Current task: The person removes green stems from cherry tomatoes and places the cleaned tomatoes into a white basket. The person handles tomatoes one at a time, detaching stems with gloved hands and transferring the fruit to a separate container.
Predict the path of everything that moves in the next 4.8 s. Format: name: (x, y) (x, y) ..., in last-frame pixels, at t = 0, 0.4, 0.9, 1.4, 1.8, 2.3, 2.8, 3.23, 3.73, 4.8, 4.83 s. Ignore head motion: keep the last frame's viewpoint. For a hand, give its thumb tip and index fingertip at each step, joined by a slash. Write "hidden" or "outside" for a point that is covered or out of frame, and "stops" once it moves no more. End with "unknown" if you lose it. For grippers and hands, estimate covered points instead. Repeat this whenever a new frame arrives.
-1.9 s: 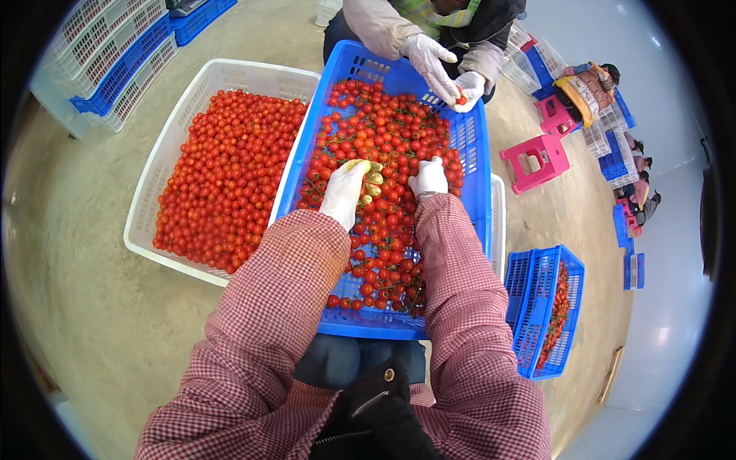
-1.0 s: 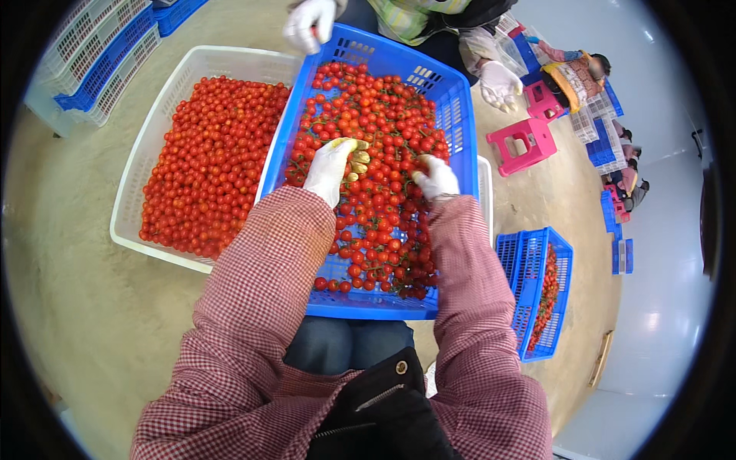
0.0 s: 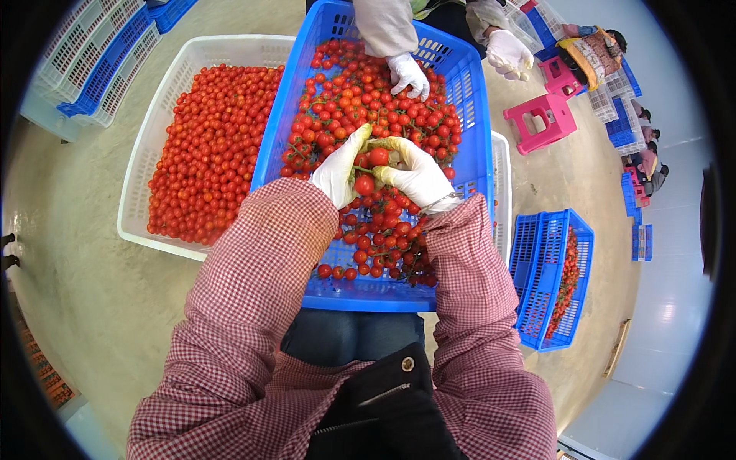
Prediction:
cherry tomato cluster on green stem: (371, 169) (375, 169) (376, 166) (369, 154) (390, 149) (487, 133) hidden hidden hidden hidden hidden
handful of red cherry tomatoes: hidden hidden hidden hidden (370, 154) (356, 130) (305, 107) (367, 141) (322, 107) hidden hidden
left hand: (365, 130)/(383, 143) (364, 128)/(383, 138) (357, 131)/(372, 134) (354, 125)/(370, 127) (373, 127)/(383, 129) (341, 103)/(368, 109) (286, 87)/(316, 82) (367, 115)/(381, 122) (304, 80)/(321, 87) (316, 94)/(341, 99) (319, 95)/(344, 101)
right hand: (379, 166)/(376, 144) (393, 163)/(395, 131) (379, 169)/(377, 143) (392, 160)/(383, 146) (424, 147)/(416, 127) (501, 137)/(501, 124) (413, 142)/(407, 128) (375, 158)/(377, 140) (450, 141)/(450, 130) (382, 177)/(373, 156) (382, 176)/(373, 156)

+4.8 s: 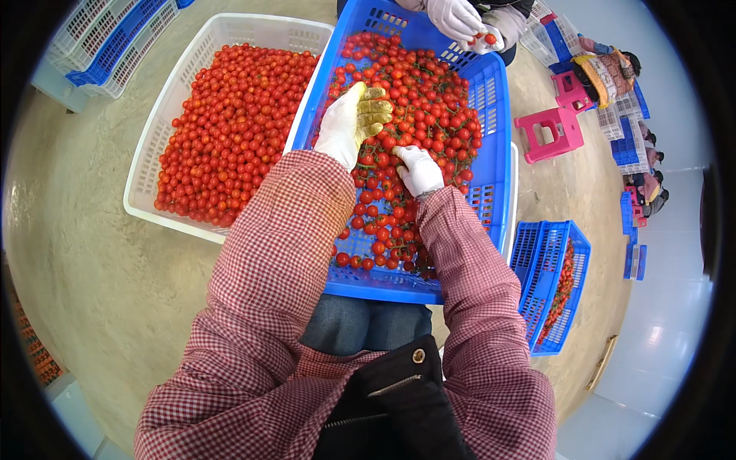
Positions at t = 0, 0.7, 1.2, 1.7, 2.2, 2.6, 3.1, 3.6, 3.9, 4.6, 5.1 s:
cherry tomato cluster on green stem: (389, 153) (428, 147) (419, 135) (429, 132) hidden hidden hidden hidden hidden hidden hidden
red cherry tomato: hidden hidden hidden hidden hidden hidden hidden (409, 146) (392, 147) (391, 166) (376, 143)
left hand: (357, 85)/(380, 94) (392, 118)/(401, 126) (417, 152)/(419, 151) (419, 153)/(420, 145) (372, 111)/(379, 107) (377, 114)/(388, 113) (420, 155)/(422, 162) (412, 159)/(423, 141) (407, 129)/(410, 134) (416, 142)/(418, 155) (386, 110)/(393, 124)
right hand: (403, 171)/(396, 151) (442, 145)/(421, 131) (423, 142)/(424, 122) (434, 141)/(438, 120) (517, 170)/(524, 156) (410, 190)/(400, 174) (442, 151)/(430, 137) (408, 192)/(407, 171) (415, 181)/(412, 163) (439, 153)/(441, 145) (411, 211)/(412, 190)

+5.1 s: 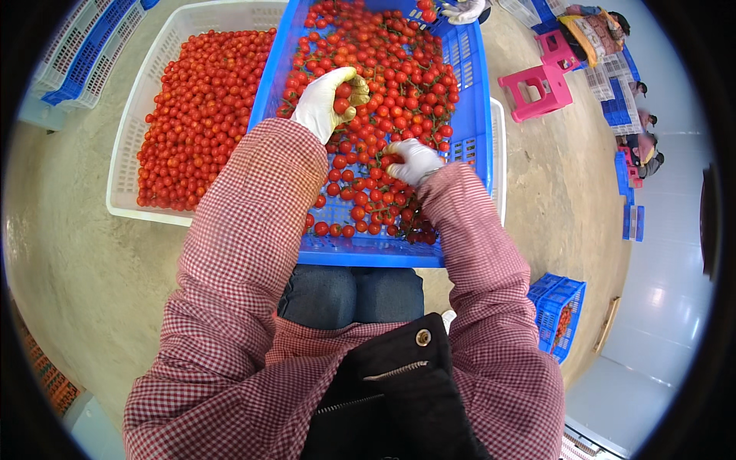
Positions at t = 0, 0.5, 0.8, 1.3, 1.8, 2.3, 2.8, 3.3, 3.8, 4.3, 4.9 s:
red cherry tomato: (342, 105) (357, 133) (359, 137) (258, 52) hidden hidden hidden hidden hidden hidden hidden
cherry tomato cluster on green stem: (391, 161) (422, 112) (380, 119) (264, 38) hidden hidden hidden hidden hidden hidden hidden
cherry tomato cluster on green stem: hidden hidden hidden (391, 171) (407, 150) (511, 155) hidden hidden hidden hidden hidden
cherry tomato cluster on green stem: hidden hidden hidden hidden hidden hidden (384, 206) (415, 152) (463, 136) hidden hidden
handful of red cherry tomatoes: hidden hidden hidden hidden hidden hidden hidden hidden (373, 107) (349, 102) (352, 107)
left hand: (349, 69)/(358, 83) (379, 98)/(390, 112) (384, 99)/(393, 119) (216, 33)/(262, 16) (396, 139)/(399, 123) (359, 73)/(361, 67) (352, 79)/(362, 80) (398, 120)/(400, 122) (379, 98)/(396, 91) (360, 78)/(371, 80) (366, 83)/(377, 85)
right hand: (391, 173)/(391, 152) (442, 100)/(414, 99) (398, 124)/(393, 112) (399, 181)/(389, 160) (419, 145)/(399, 136) (513, 143)/(514, 127) (393, 206)/(381, 195) (429, 159)/(414, 140) (473, 137)/(466, 122) (430, 222)/(398, 201) (413, 184)/(409, 177)

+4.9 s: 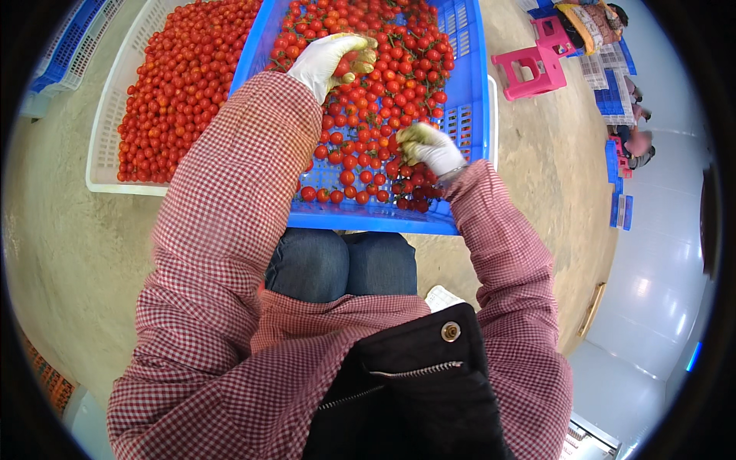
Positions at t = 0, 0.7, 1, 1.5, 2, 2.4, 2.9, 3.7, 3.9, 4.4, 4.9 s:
handful of red cherry tomatoes: (344, 66) (374, 99) (365, 100) (365, 72) hidden hidden hidden hidden hidden hidden hidden
branched green tomato stem: (407, 145) (440, 105) (459, 102) (522, 108) hidden hidden hidden hidden hidden hidden hidden
left hand: (360, 41)/(372, 45) (394, 75)/(408, 91) (393, 78)/(392, 97) (384, 47)/(396, 57) (166, 42)/(153, 44) (356, 21)/(357, 14) (339, 34)/(348, 33) (333, 29)/(344, 30) (331, 29)/(342, 29) (340, 33)/(350, 35) (345, 34)/(353, 38)
right hand: (406, 149)/(401, 141) (448, 107)/(436, 95) (458, 106)/(450, 92) (514, 108)/(513, 99) (457, 124)/(455, 117) (392, 158)/(390, 142) (378, 147)/(381, 125) (484, 109)/(482, 95) (468, 129)/(463, 106) (397, 146)/(387, 131) (377, 159)/(366, 139)

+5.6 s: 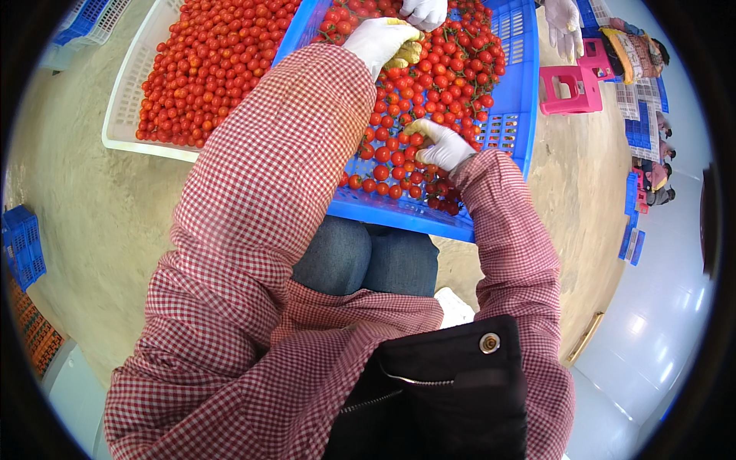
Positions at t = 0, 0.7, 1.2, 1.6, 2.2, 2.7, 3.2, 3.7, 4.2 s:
cherry tomato cluster on green stem: (412, 139) (441, 112) (402, 55) (385, 46) (391, 81) (400, 65) hidden hidden hidden
cherry tomato cluster on green stem: hidden hidden hidden (427, 120) (452, 96) (420, 57) hidden hidden hidden
red cherry tomato: hidden hidden hidden hidden hidden hidden hidden (424, 107) (401, 54)
left hand: (416, 31)/(421, 35) (429, 53)/(425, 72) (418, 23)/(434, 44) (402, 14)/(402, 29) (415, 59)/(421, 73) (431, 38)/(444, 45) outside (420, 69)/(414, 83) (406, 36)/(414, 45)
right hand: (416, 159)/(404, 134) (445, 132)/(436, 92) (481, 99)/(482, 75) (428, 134)/(430, 117) (467, 93)/(448, 84) (471, 92)/(466, 72) (433, 126)/(427, 103) (426, 110)/(426, 96) (422, 111)/(425, 98)

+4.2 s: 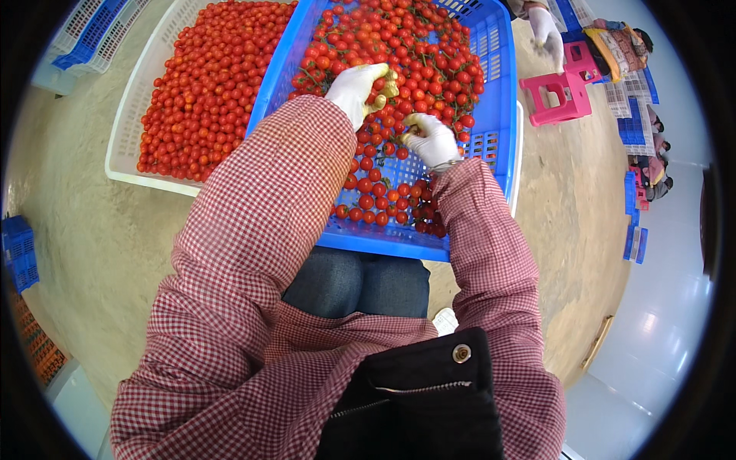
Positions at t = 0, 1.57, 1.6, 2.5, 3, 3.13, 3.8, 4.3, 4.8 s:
red cherry tomato: (378, 84) (362, 68) (361, 70) (383, 105) hidden hidden hidden hidden hidden
cherry tomato cluster on green stem: hidden hidden hidden (408, 86) (249, 21) hidden hidden hidden hidden
cherry tomato cluster on green stem: hidden hidden hidden hidden hidden hidden hidden (382, 137) (409, 104)
left hand: (381, 66)/(390, 74) (373, 35)/(384, 27) (375, 37)/(386, 28) (394, 53)/(415, 77) outside outside (374, 82)/(373, 83) (380, 91)/(379, 94) (391, 87)/(398, 100)
right hand: (405, 138)/(407, 125) (479, 127)/(473, 106) (451, 128)/(442, 109) (436, 98)/(439, 75) (407, 140)/(403, 118) (408, 140)/(400, 116) (411, 137)/(403, 118) (387, 160)/(380, 134) (430, 105)/(416, 92)

